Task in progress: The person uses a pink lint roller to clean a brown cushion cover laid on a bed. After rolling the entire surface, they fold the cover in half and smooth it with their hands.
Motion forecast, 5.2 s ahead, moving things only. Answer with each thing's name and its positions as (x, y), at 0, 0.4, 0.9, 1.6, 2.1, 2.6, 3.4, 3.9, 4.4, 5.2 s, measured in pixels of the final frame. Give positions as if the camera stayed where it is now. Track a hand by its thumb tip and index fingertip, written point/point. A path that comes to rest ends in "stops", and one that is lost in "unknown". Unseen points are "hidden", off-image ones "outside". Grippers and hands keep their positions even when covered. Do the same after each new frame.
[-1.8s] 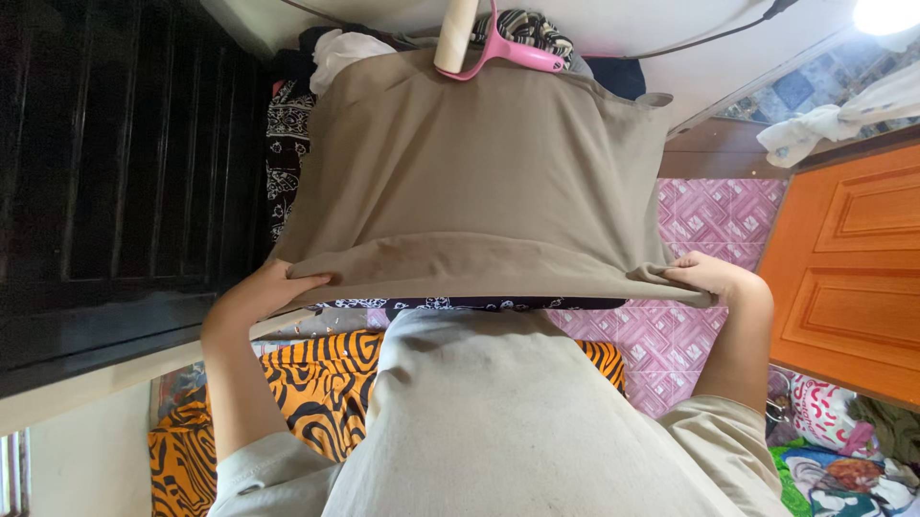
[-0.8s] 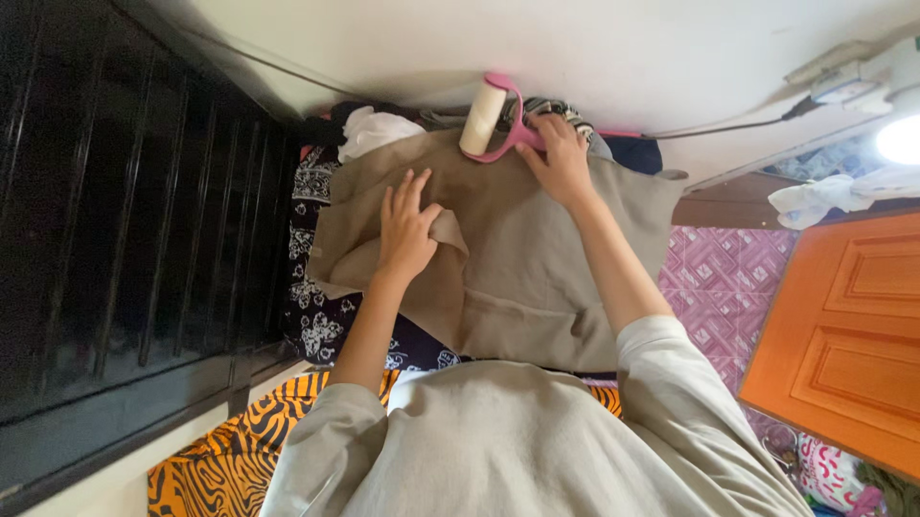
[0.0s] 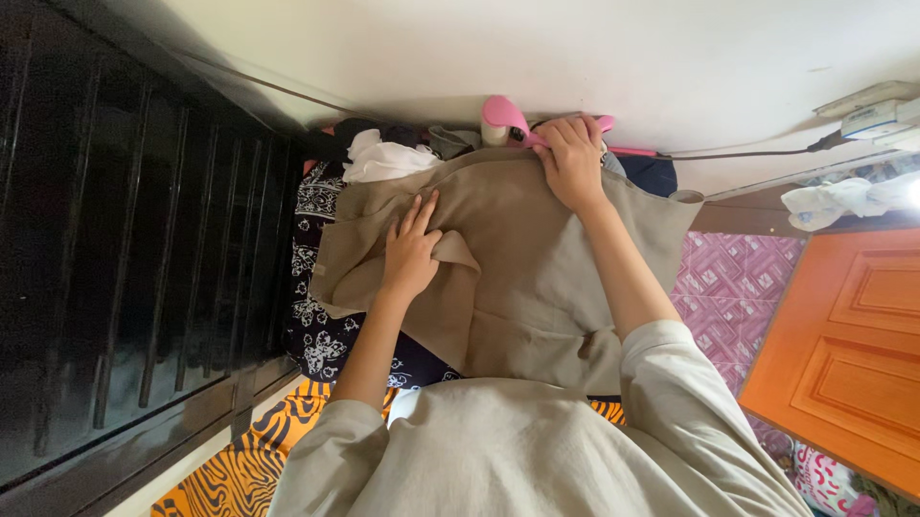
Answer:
brown fabric cover: (503, 266) (503, 268) (491, 267) (472, 271) (482, 297) (472, 323) (483, 312) (477, 306) (461, 318) (429, 301)
pink lint roller: (532, 136) (512, 113) stops
left hand: (430, 255)/(437, 245) (409, 254)/(411, 237) (281, 278)/(279, 272) (220, 319)/(221, 314) (302, 386)/(301, 377) (263, 312)/(268, 312) (330, 279)/(316, 279) (292, 266)/(291, 269) (236, 290)/(226, 285) (338, 315)/(347, 314)
right hand: (535, 148)/(538, 131) (557, 169)/(576, 138) (493, 329)/(508, 309) (717, 349)/(709, 344) (675, 394)/(669, 400) (733, 343)/(725, 350) (689, 288)/(685, 288) (703, 297)/(698, 295) (716, 318)/(715, 307) (371, 342)/(373, 332)

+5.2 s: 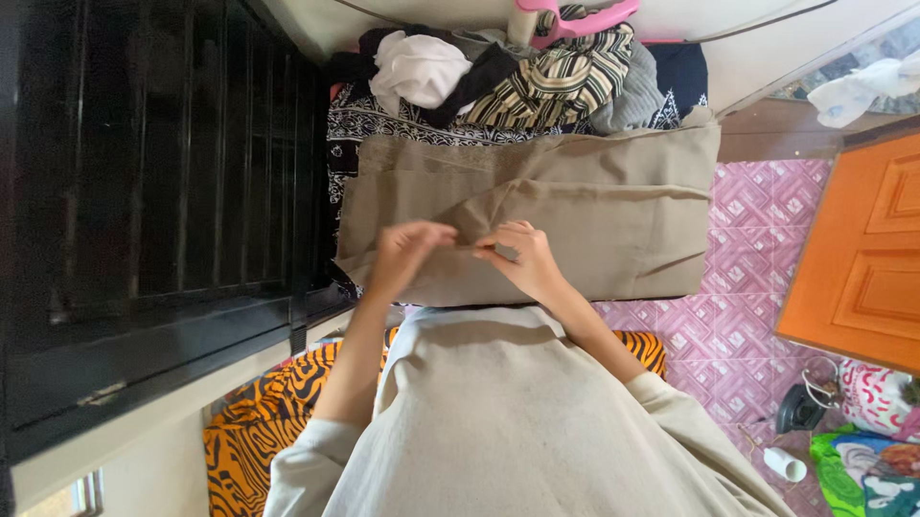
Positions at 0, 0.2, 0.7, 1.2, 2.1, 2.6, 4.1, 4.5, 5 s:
brown fabric cover: (532, 208) (532, 215) (526, 217) (515, 217) (538, 219) (551, 227) stops
left hand: (436, 232)/(443, 233) (373, 176)/(366, 173) (365, 147)/(356, 147) (346, 172)/(349, 172) (392, 221)/(391, 211) (431, 254)/(430, 239) (416, 235)/(412, 226) (434, 251)/(418, 235) (456, 269)/(434, 237)
right hand: (477, 253)/(479, 243) (484, 261)/(487, 254) (486, 287)/(485, 279) (479, 284)/(477, 274) (440, 266)/(439, 260) (441, 262)/(442, 252) (450, 257)/(449, 249) (447, 252)/(441, 228) (448, 236)/(440, 228)

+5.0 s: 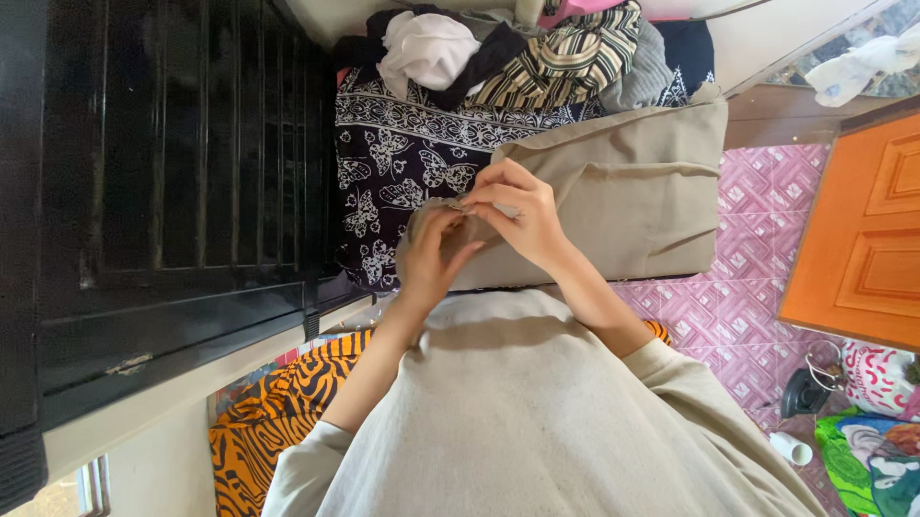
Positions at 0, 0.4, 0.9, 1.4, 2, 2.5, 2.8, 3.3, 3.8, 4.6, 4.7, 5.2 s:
brown fabric cover: (582, 198) (586, 203) (547, 210) (543, 214) (551, 209) (553, 215) (526, 218) (538, 214) (543, 218) (551, 212) (550, 213) (558, 208)
left hand: (482, 245)/(461, 212) (491, 270)/(478, 221) (401, 258)/(399, 249) (391, 257)/(377, 254) (411, 240)/(400, 223) (334, 214)/(332, 211) (302, 195)/(301, 193) (289, 195)/(285, 196) stops
right hand: (476, 210)/(469, 200) (489, 190)/(483, 181) (540, 151)/(541, 141) (533, 143)/(533, 136) (411, 239)/(410, 228) (460, 233)/(462, 197) (601, 211)/(599, 201) (683, 176)/(687, 170) (669, 173)/(666, 166) (681, 144)/(685, 138) (674, 146)/(679, 142) (720, 140)/(719, 135)

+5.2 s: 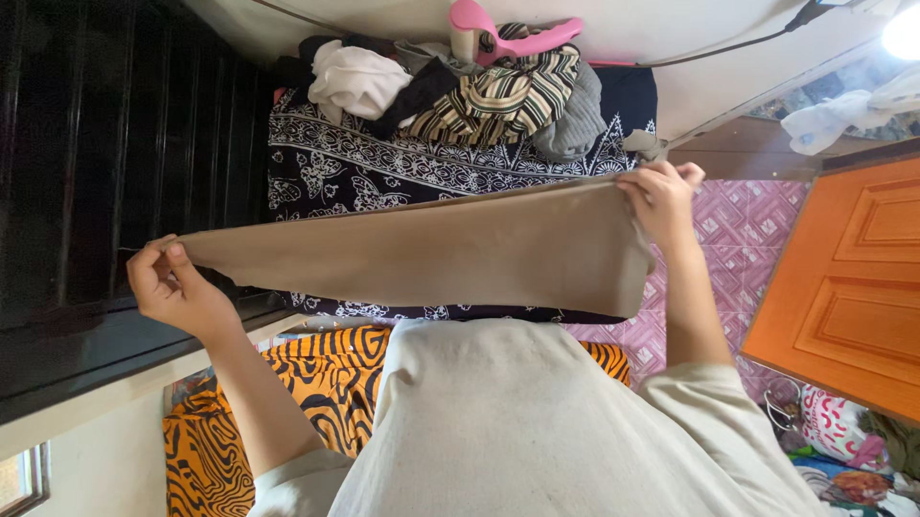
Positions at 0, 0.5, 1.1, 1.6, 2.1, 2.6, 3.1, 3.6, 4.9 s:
brown fabric cover: (453, 251) (486, 242) (513, 105) (481, 207) (476, 230) (474, 236) (481, 244) stops
left hand: (172, 239)/(172, 242) (235, 193)/(232, 190) (205, 109)/(197, 102) (285, 275)/(283, 268) (286, 309)/(290, 305) (282, 317)/(287, 309) (283, 322)/(284, 316) (291, 291)/(291, 280) (323, 175)/(325, 167)
right hand: (623, 185)/(622, 180) (737, 214)/(736, 209) (848, 198)/(849, 187) (656, 282)/(656, 281) (660, 309)/(660, 304) (653, 320)/(647, 311) (666, 329)/(660, 321) (645, 289)/(649, 274) (674, 195)/(674, 181)

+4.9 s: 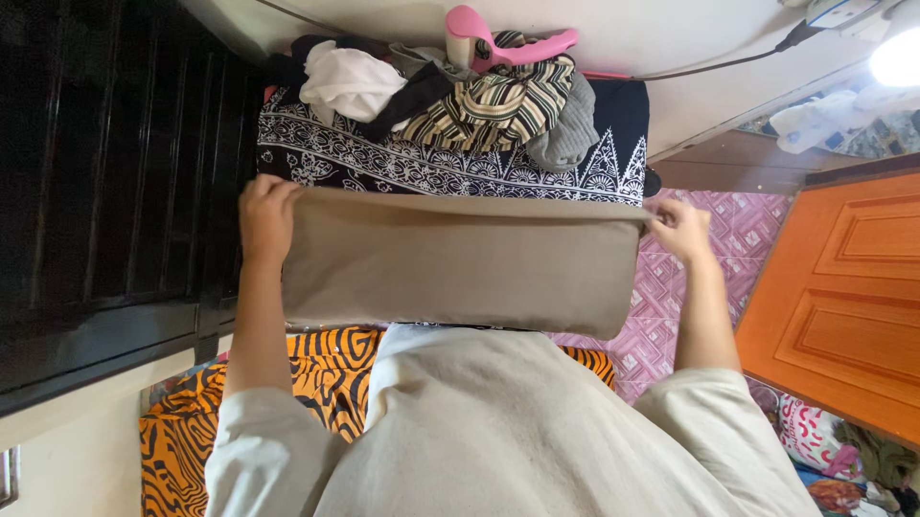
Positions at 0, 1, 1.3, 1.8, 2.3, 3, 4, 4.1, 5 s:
brown fabric cover: (463, 261) (489, 95) (466, 169) (470, 200) (470, 223) (464, 229) (453, 233) (452, 232) (450, 226)
left hand: (295, 192)/(297, 184) (205, 164)/(203, 151) (257, 260)/(264, 238) (257, 280)/(269, 261) (257, 305)/(269, 288) (270, 304)/(279, 292) (284, 159)/(269, 164) (281, 160)/(249, 156) (290, 207)/(264, 183)
right hand: (651, 220)/(651, 205) (801, 201)/(808, 192) (687, 256)/(689, 240) (685, 275)/(689, 267) (674, 302)/(683, 296) (658, 307)/(655, 306) (597, 184)/(603, 177) (596, 183)/(604, 171) (606, 209)/(637, 184)

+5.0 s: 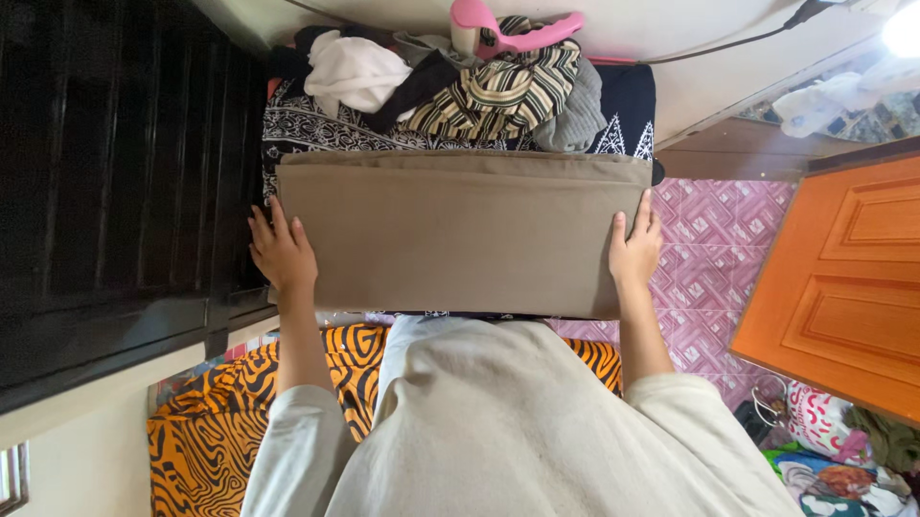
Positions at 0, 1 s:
left hand: (297, 219)/(271, 195) (279, 273)/(251, 257)
right hand: (617, 216)/(648, 190) (548, 205)/(572, 175)

